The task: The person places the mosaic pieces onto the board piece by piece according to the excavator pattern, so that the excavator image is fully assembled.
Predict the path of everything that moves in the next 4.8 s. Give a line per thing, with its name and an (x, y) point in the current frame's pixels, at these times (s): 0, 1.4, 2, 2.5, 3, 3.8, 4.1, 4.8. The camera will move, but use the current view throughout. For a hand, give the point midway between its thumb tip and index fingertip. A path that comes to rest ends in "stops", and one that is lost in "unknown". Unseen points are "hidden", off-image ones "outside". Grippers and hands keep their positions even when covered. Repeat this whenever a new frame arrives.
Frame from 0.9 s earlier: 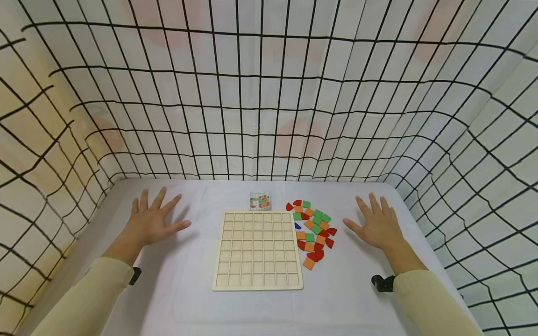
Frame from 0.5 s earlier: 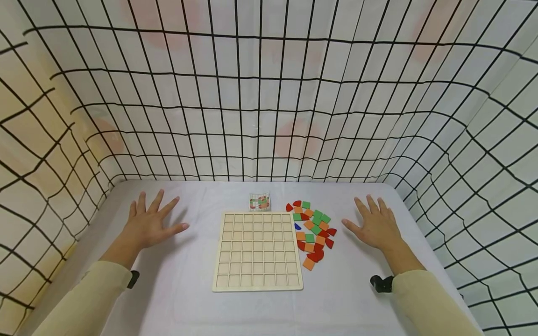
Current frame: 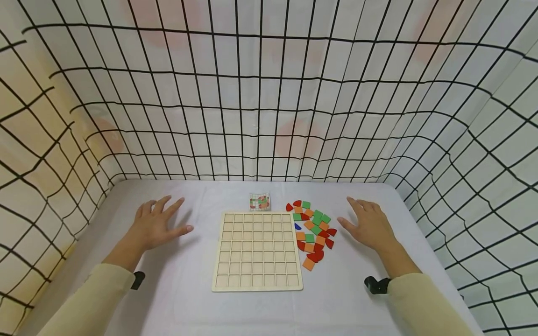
left hand: (192, 212) (226, 232) stops
right hand: (347, 209) (300, 226) (302, 226) (304, 226) (303, 226) (304, 226) stops

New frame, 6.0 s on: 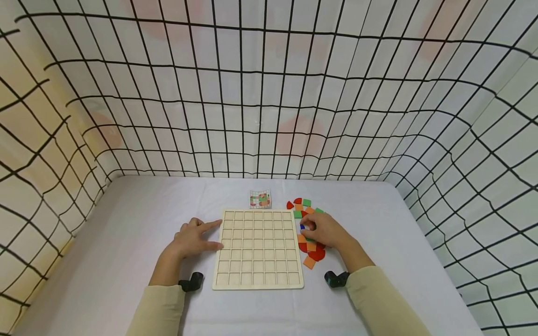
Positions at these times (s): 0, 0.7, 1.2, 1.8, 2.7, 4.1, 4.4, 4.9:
blue semicircle tile: (303, 227) (297, 229) (291, 232) stops
right hand: (304, 229) (298, 232) (292, 235) (292, 235) (306, 227) (331, 223) (331, 222) (321, 223)

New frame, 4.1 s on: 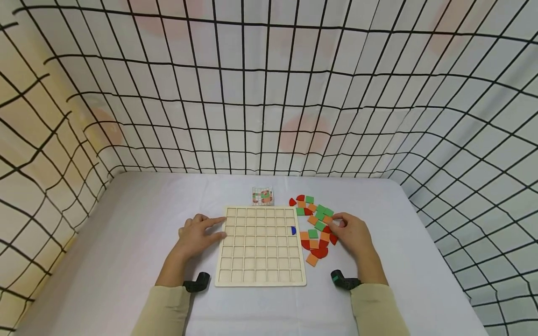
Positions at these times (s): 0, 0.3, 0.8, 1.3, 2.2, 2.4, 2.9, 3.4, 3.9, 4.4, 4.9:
orange square tile: (328, 220) (328, 220) (319, 219) (303, 227) (293, 241) stops
right hand: (334, 221) (334, 220) (324, 220) (308, 230) (298, 241) (297, 242) (298, 242) (299, 241) (299, 242) (298, 242) (302, 236)

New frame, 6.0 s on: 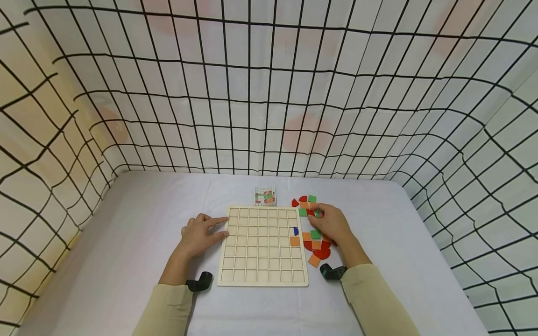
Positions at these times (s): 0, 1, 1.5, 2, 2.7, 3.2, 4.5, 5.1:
red quarter-circle tile: (310, 212) (311, 214) (306, 224) (297, 248) (296, 251) stops
right hand: (313, 213) (313, 216) (308, 229) (299, 252) (298, 254) (298, 253) (339, 232) (337, 239)

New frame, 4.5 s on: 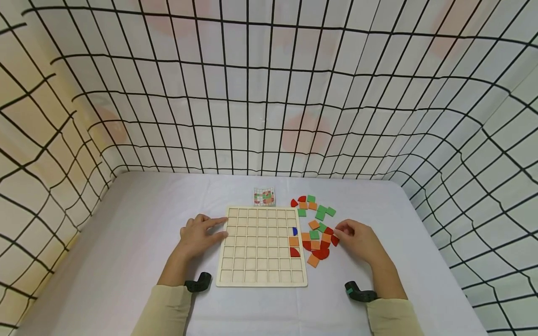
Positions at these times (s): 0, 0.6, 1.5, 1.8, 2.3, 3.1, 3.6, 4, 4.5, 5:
red quarter-circle tile: (324, 245) (324, 245) (324, 245) (324, 243) (325, 240) (325, 238) (308, 245) (297, 263) stops
right hand: (338, 232) (336, 239) (326, 244) (325, 245) (326, 241) (324, 240) (310, 249) (299, 264) stops

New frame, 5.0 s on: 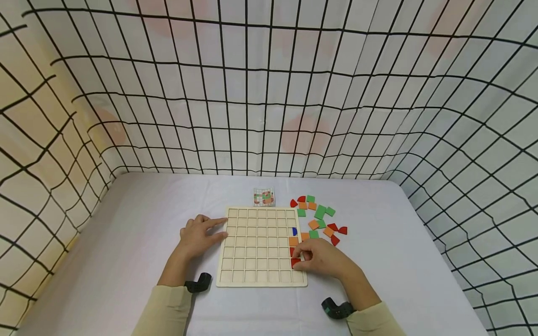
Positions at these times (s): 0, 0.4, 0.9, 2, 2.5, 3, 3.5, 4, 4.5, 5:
orange square tile: (329, 232) (329, 232) (329, 232) (327, 231) (308, 238) (289, 257) (285, 264) stops
right hand: (298, 263) (314, 245) (333, 235) (332, 234) (315, 241) (295, 260) (292, 265) (292, 266) (306, 251) (317, 259)

